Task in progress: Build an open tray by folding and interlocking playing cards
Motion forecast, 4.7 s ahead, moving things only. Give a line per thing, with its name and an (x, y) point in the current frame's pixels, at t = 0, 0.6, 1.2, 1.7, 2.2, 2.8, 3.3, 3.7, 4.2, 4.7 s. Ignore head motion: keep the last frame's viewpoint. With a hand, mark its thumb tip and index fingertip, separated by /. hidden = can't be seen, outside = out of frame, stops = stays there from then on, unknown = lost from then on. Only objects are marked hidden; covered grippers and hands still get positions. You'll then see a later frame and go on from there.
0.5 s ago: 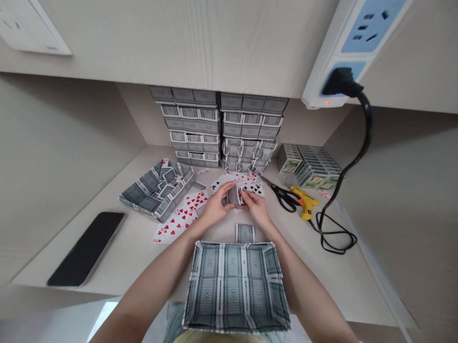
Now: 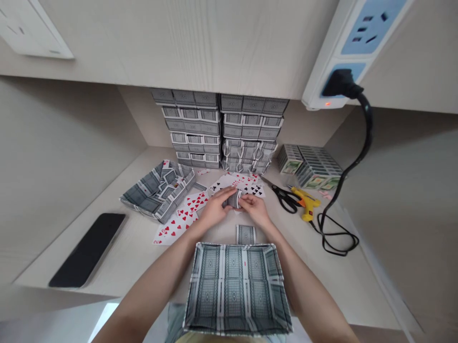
left hand: (229, 206)/(238, 191) (230, 205)/(236, 190) (232, 209)/(236, 192) (232, 209)/(235, 191) (233, 209)/(238, 193) (233, 210)/(239, 193) (233, 210)/(239, 194) (236, 211)/(239, 194) (227, 204)/(225, 183) (230, 201)/(223, 184)

